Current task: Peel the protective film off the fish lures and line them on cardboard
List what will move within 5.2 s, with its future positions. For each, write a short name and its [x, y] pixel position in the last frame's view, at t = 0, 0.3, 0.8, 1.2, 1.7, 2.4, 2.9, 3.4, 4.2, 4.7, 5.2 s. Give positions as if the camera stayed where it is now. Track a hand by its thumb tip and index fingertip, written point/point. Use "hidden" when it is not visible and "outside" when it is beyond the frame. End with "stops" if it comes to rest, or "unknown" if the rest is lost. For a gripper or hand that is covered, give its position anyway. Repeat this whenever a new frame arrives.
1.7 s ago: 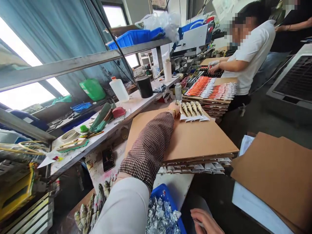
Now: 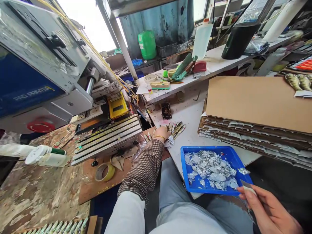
striped fish lure with white tail: hidden [163, 135] [222, 180] [221, 183] [220, 182] [223, 180] [224, 176] [222, 173] [222, 178] stops
small flat metal blade: [249, 190] [250, 190] [241, 181] [242, 178] [239, 183] [232, 190] hidden hidden [236, 191] [235, 193] [233, 194]
left hand: [171, 132]/[166, 131] [168, 128]/[168, 132] [227, 183]/[221, 179] [226, 180]/[219, 179] [225, 176]/[221, 179] [230, 181]/[221, 183] [232, 180]/[225, 179] [229, 180]/[226, 172] [224, 181]/[215, 176] stops
right hand: [246, 195]/[243, 187] [246, 195]/[244, 188] [230, 181]/[233, 172] [241, 182]/[239, 175] [237, 182]/[233, 185] [230, 190]/[234, 202] [225, 191]/[233, 201] [221, 187]/[234, 199] [217, 187]/[233, 198] unknown

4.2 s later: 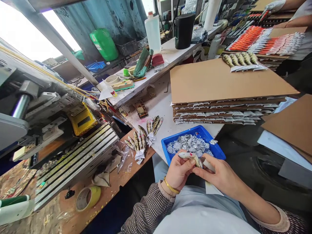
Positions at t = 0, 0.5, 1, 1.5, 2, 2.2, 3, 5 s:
striped fish lure with white tail: [195, 159] [196, 162] [196, 160] [196, 159] [193, 152] [192, 149] [195, 96] [222, 61]
small flat metal blade: [208, 165] [207, 167] [207, 168] [208, 168] [204, 157] [202, 157] [214, 139] hidden
left hand: [195, 161]/[190, 159] [197, 163]/[190, 161] [196, 162]/[191, 160] [197, 159]/[195, 156] [194, 152]/[191, 149] [192, 145]/[188, 146] [203, 88]/[199, 93] [136, 107]/[135, 104]

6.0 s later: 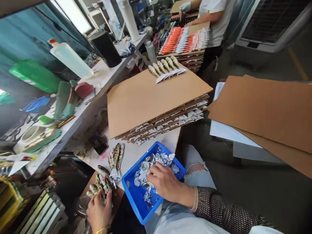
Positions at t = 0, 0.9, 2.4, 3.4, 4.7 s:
striped fish lure with white tail: hidden [109, 186] [121, 218] [146, 224] [144, 219]
small flat metal blade: hidden hidden [156, 198] [157, 209] [156, 210]
left hand: [108, 191]/[102, 192] [114, 184]/[109, 182] [114, 211]/[126, 199] [141, 230]/[154, 216] [138, 231]/[153, 217]
right hand: [152, 178]/[152, 182] [157, 190]/[152, 197] [157, 207]/[161, 200] [154, 219]/[161, 221] [154, 219]/[160, 225]

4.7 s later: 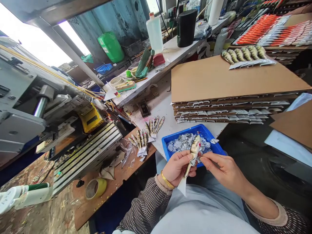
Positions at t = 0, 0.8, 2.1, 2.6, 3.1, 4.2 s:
small flat metal blade: [203, 156] hidden hidden [204, 164] [203, 165] [203, 155]
left hand: [194, 156]/[201, 158] [194, 155]/[198, 158] [194, 159]/[192, 153] [193, 160]/[193, 154] [193, 160]/[193, 154] [188, 151]/[187, 148]
right hand: [202, 160]/[203, 167] [199, 164]/[203, 172] [189, 165]/[203, 172] [189, 167]/[206, 170] [189, 167]/[205, 172] [192, 160]/[196, 155]

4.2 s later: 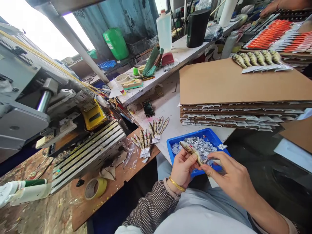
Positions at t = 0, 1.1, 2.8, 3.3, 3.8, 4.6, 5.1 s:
striped fish lure with white tail: [195, 155] [182, 141] [233, 61] stops
striped fish lure with white tail: hidden hidden hidden hidden [162, 124] [195, 155] [208, 161]
small flat metal blade: [214, 161] [241, 147] hidden [233, 164] [227, 161] [216, 156] [222, 159]
left hand: [199, 156]/[196, 153] [187, 137]/[184, 138] [223, 58]/[221, 58] [165, 127]/[162, 125] [169, 127]/[165, 125] [197, 152]/[195, 153] [212, 158]/[210, 161]
right hand: [203, 166]/[206, 160] [231, 146]/[229, 146] unknown

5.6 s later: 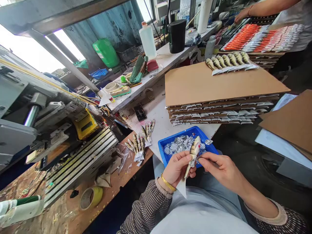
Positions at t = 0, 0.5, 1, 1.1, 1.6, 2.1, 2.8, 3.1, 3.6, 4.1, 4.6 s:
striped fish lure with white tail: [192, 157] [193, 156] [193, 155] [193, 155] [193, 157] [194, 163] [194, 162] [193, 158] [188, 148] [183, 94] [202, 61]
small flat metal blade: [203, 157] hidden hidden hidden hidden [205, 168] [205, 170] [204, 166] [203, 155] [209, 141] hidden
left hand: [193, 157]/[194, 159] [195, 159]/[194, 162] [196, 157]/[195, 159] [195, 157]/[195, 158] [195, 160]/[194, 154] [194, 165]/[189, 162] [194, 163]/[189, 162] [192, 157]/[190, 156] [187, 144]/[184, 143] [189, 89]/[186, 94] [208, 57]/[205, 60]
right hand: [200, 160]/[199, 166] [198, 167]/[204, 174] [195, 168]/[202, 172] [195, 167]/[202, 173] [192, 168]/[203, 173] [191, 170]/[204, 175] [192, 172]/[207, 178] [194, 170]/[205, 173] [198, 152]/[198, 156] [208, 139]/[205, 141] [208, 141]/[202, 139]

